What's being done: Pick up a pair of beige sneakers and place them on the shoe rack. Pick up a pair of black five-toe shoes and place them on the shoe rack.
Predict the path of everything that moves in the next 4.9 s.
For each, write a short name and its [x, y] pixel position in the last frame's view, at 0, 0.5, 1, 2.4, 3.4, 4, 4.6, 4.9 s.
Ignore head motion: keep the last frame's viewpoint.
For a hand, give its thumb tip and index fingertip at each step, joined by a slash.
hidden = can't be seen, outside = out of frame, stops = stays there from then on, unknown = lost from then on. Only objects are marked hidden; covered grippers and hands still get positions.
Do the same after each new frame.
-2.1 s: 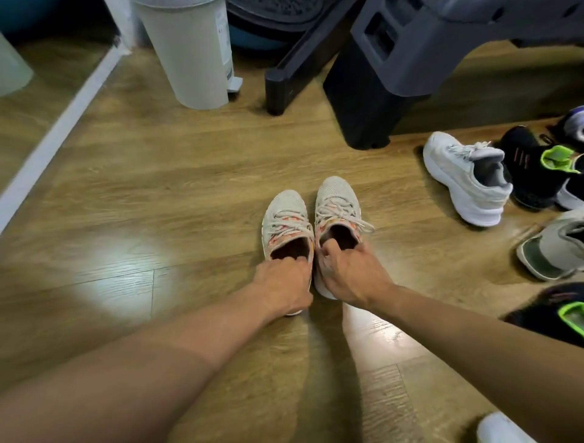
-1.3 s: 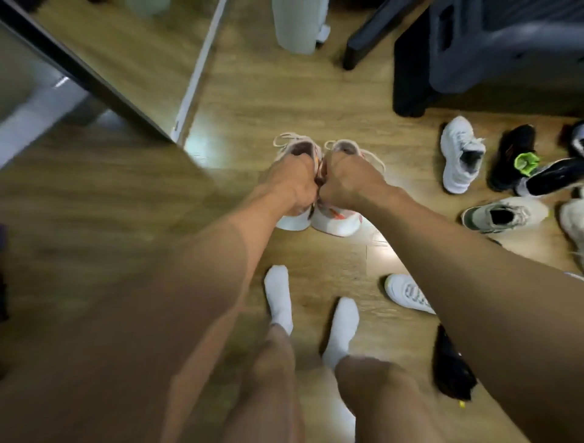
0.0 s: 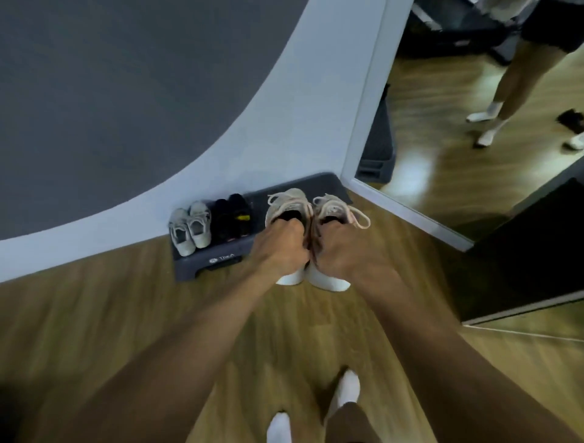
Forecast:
beige sneaker (left shoe): [288, 228] [268, 193] [259, 202] [264, 148] hidden hidden hidden hidden
beige sneaker (right shoe): [332, 236] [295, 188] [278, 197] [277, 145] hidden hidden hidden hidden
left hand: [303, 246]/[299, 244] [276, 199]/[274, 202] [269, 211]/[266, 208] [289, 116]/[285, 106] outside unknown
right hand: [314, 241]/[318, 229] [287, 188]/[287, 189] [278, 203]/[277, 204] [296, 108]/[304, 103] outside unknown

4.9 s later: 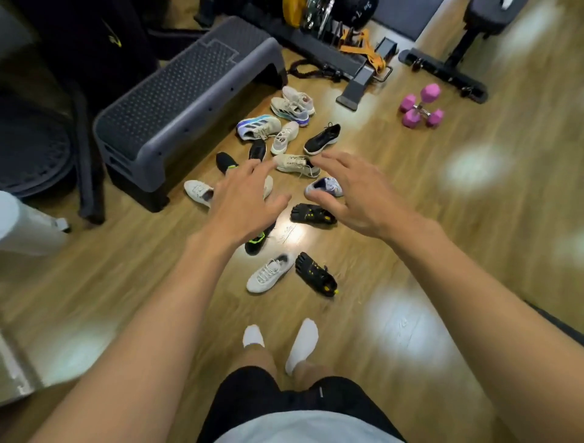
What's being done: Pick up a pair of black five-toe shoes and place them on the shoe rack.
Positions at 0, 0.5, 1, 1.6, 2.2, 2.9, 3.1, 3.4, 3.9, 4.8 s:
black five-toe shoe (left shoe): [316, 274] [316, 274] [316, 274] [318, 275] [311, 247] [305, 236] [303, 237] [302, 239] [285, 238] [300, 240]
black five-toe shoe (right shoe): [313, 215] [313, 215] [313, 215] [313, 215] [313, 215] [312, 215] [311, 215] [312, 212] [315, 224] [311, 227]
left hand: [288, 189]/[276, 158] [330, 180]/[316, 162] [334, 240]/[317, 237] [328, 280]/[305, 266] [305, 250]/[294, 238] [301, 241]/[290, 228] [299, 242]/[288, 230] [295, 246]/[287, 233] [277, 245]/[276, 241] [315, 243]/[309, 244]
right hand: [308, 189]/[312, 156] [338, 187]/[333, 165] [344, 239]/[334, 225] [327, 280]/[311, 263] [312, 245]/[301, 233] [315, 221]/[311, 209] [313, 216]/[313, 212] [317, 214]/[312, 213] [312, 226]/[313, 217] [325, 240]/[320, 237]

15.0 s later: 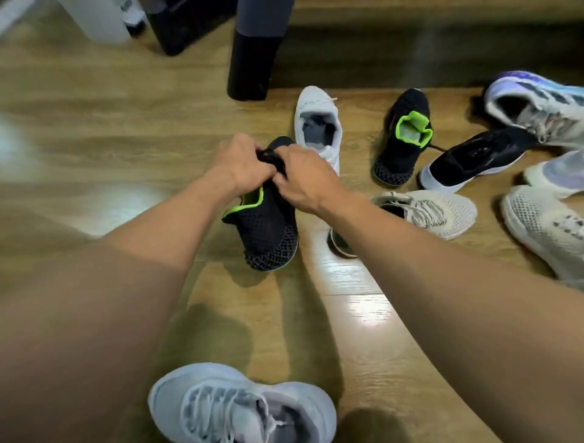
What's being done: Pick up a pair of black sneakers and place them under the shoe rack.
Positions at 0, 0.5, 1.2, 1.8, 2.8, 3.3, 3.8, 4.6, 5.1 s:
black sneaker with green collar (left shoe): [265, 208] [375, 131] [366, 130] [212, 193] [161, 247] [124, 237] [166, 248] outside hidden
black sneaker with green collar (right shoe): [403, 137] [402, 140] [397, 142] [266, 99] [235, 208] [230, 210] [234, 195] [111, 243] hidden
left hand: [269, 171]/[268, 168] [392, 88]/[393, 71] [372, 102]/[380, 88] [200, 169]/[209, 153] [156, 254]/[153, 261] [101, 201]/[110, 217] [224, 241]/[214, 227] outside unknown
right hand: [274, 169]/[277, 159] [395, 110]/[408, 92] [420, 142]/[412, 136] [291, 73]/[280, 60] [227, 218]/[224, 206] [219, 224]/[219, 210] [210, 179]/[217, 177] outside unknown

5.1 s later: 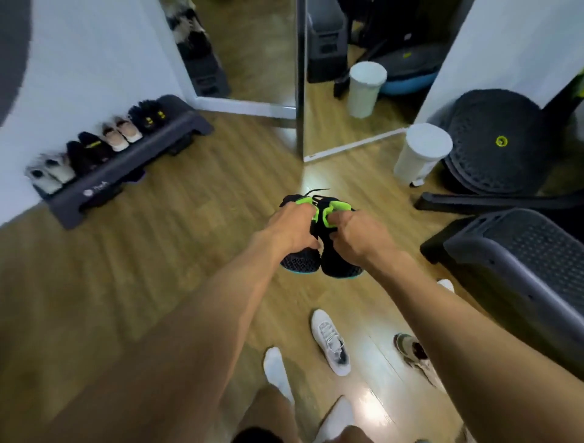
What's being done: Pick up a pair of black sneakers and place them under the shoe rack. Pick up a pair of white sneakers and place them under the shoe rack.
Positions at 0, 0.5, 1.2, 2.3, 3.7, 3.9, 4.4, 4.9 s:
black sneaker with green collar (left shoe): [300, 234] [83, 151] outside [39, 191] [70, 221] [70, 221] [70, 221] hidden
black sneaker with green collar (right shoe): [339, 237] [119, 139] [2, 88] [39, 170] [89, 216] [89, 216] [89, 216] hidden
left hand: [322, 246]/[311, 221] [99, 154]/[83, 130] outside [41, 191]/[39, 187] [44, 177]/[46, 180] outside outside outside
right hand: [337, 232]/[333, 229] [111, 135]/[109, 130] [3, 91]/outside [52, 181]/[42, 176] [40, 176]/[44, 172] outside outside outside

